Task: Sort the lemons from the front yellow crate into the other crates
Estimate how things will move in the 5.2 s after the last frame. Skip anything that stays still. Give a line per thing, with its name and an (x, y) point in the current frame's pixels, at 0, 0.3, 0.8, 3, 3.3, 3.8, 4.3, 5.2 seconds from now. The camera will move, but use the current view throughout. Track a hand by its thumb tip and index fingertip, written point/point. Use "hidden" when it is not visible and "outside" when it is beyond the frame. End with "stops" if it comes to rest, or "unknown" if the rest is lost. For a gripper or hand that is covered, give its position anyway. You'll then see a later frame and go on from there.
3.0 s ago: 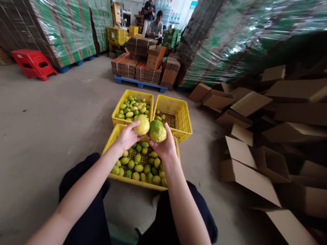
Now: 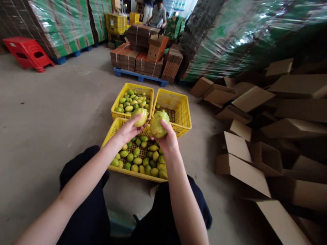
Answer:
large green-yellow lemon: (159, 125) (155, 128) (159, 131) (170, 123) (162, 114) stops
small yellow lemon: (140, 117) (141, 119) (140, 124) hidden hidden hidden hidden hidden
left hand: (143, 115)/(145, 116) (137, 110)/(144, 114) (138, 114)/(145, 122) (127, 161)/(128, 164) (127, 162)/(129, 165) (121, 153)/(122, 147) (134, 143)/(131, 144) (140, 149)/(139, 152)
right hand: (160, 119)/(157, 118) (162, 118)/(155, 119) (164, 119)/(156, 122) (171, 119)/(170, 121) (157, 142)/(158, 143) (158, 158)/(156, 151) (157, 162)/(156, 156) (143, 162)/(146, 154)

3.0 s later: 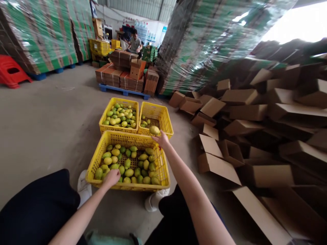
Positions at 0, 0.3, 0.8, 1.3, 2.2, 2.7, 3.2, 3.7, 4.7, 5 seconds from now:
large green-yellow lemon: (155, 131) (147, 124) stops
smooth yellow lemon: hidden hidden hidden hidden (135, 166) (141, 165) (154, 142) (155, 132) (145, 132) (141, 134)
bumpy pale green lemon: hidden hidden hidden hidden hidden hidden (133, 139) (140, 131) (131, 129) (133, 131)
left hand: (118, 174)/(119, 178) (118, 175)/(120, 178) (111, 166)/(111, 160) (124, 154)/(121, 156) (130, 159)/(130, 163) (121, 170)/(119, 167) (137, 143)/(134, 136) (143, 141)/(139, 125) (135, 138)/(129, 121) (127, 124)/(131, 128)
right hand: (155, 128)/(154, 129) (146, 150)/(147, 150) (148, 164)/(146, 158) (148, 168)/(147, 162) (135, 171)/(137, 163) (143, 169)/(142, 164) (150, 144)/(156, 141) (152, 137)/(158, 128) (139, 137)/(149, 131) (143, 132)/(142, 126)

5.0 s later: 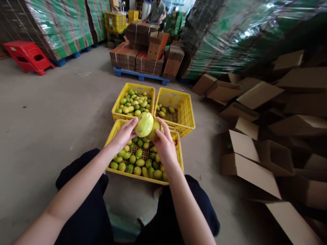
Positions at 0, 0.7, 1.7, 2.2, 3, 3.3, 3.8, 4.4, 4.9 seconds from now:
smooth yellow lemon: (154, 129) (152, 133) (150, 126) (150, 127) (144, 126) (143, 122) (146, 123) (144, 120) (144, 126)
bumpy pale green lemon: (144, 125) (169, 131) (167, 130) (168, 129) (162, 133) (161, 130) (164, 127) (162, 123) (161, 127)
left hand: (138, 116)/(143, 120) (152, 131)/(154, 129) (155, 136)/(149, 119) (155, 137)/(150, 120) (141, 116)/(150, 126) (145, 122)/(144, 118) (148, 135)/(143, 116) (142, 120)/(142, 116) (147, 124)/(146, 122)
right hand: (156, 128)/(157, 118) (170, 133)/(153, 125) (160, 134)/(168, 121) (163, 134)/(172, 121) (164, 127)/(160, 129) (160, 124)/(159, 126) (155, 134)/(170, 121) (166, 125)/(162, 122) (158, 127)/(165, 128)

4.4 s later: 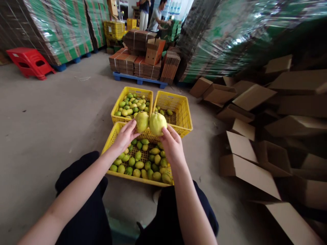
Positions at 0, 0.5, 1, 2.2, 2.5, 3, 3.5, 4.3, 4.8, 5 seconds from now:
smooth yellow lemon: (142, 122) (142, 127) (141, 129) (135, 126) (134, 125) (140, 128) (138, 126) (138, 127) (139, 121) (138, 120)
bumpy pale green lemon: (158, 124) (158, 128) hidden (157, 130) (157, 127) (159, 132) (158, 130) (156, 129) (154, 124) (154, 122)
left hand: (139, 122)/(139, 118) (144, 125)/(144, 123) (142, 122)/(142, 124) (132, 117)/(138, 119) (129, 119)/(138, 116) (136, 122)/(145, 123) (141, 124)/(136, 118) (143, 138)/(139, 119) (135, 123)/(135, 117) (133, 120)/(134, 114)
right hand: (162, 126)/(158, 123) (155, 128)/(162, 129) unknown

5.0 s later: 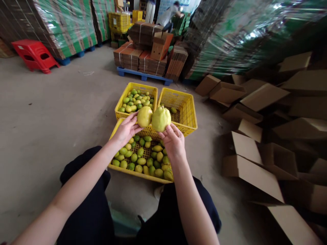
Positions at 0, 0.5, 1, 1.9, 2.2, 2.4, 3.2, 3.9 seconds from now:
smooth yellow lemon: (145, 116) (144, 120) (146, 118) (146, 122) (145, 120) (145, 120) (144, 121) (145, 125)
bumpy pale green lemon: (161, 119) (161, 124) (162, 124) (161, 129) (161, 124) (160, 124) (160, 126) (163, 126)
left hand: (139, 117)/(140, 110) (151, 127)/(144, 115) (145, 119)/(142, 116) (149, 121)/(148, 119) (143, 118)/(143, 117) (142, 118)/(144, 115) (147, 121)/(146, 117) (151, 132)/(149, 119)
right hand: (166, 125)/(167, 122) (158, 128)/(164, 124) (168, 124)/(166, 124) (166, 124)/(162, 124) (167, 125)/(164, 122) (167, 125)/(164, 121) (156, 130)/(161, 124) (154, 132)/(161, 121)

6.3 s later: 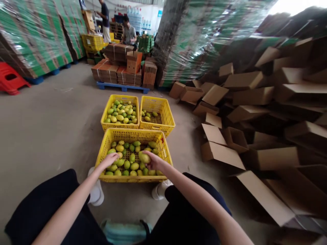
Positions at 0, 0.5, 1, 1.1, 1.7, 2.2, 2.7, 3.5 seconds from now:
oval yellow-green lemon: hidden hidden hidden hidden hidden (124, 160) (128, 154) (133, 138)
left hand: (120, 156)/(119, 159) (122, 144)/(129, 145) (126, 149)/(128, 146) (126, 154)/(126, 154) (129, 157)/(130, 160) (126, 155)/(127, 155) (127, 147)/(130, 151) (129, 135)/(128, 133)

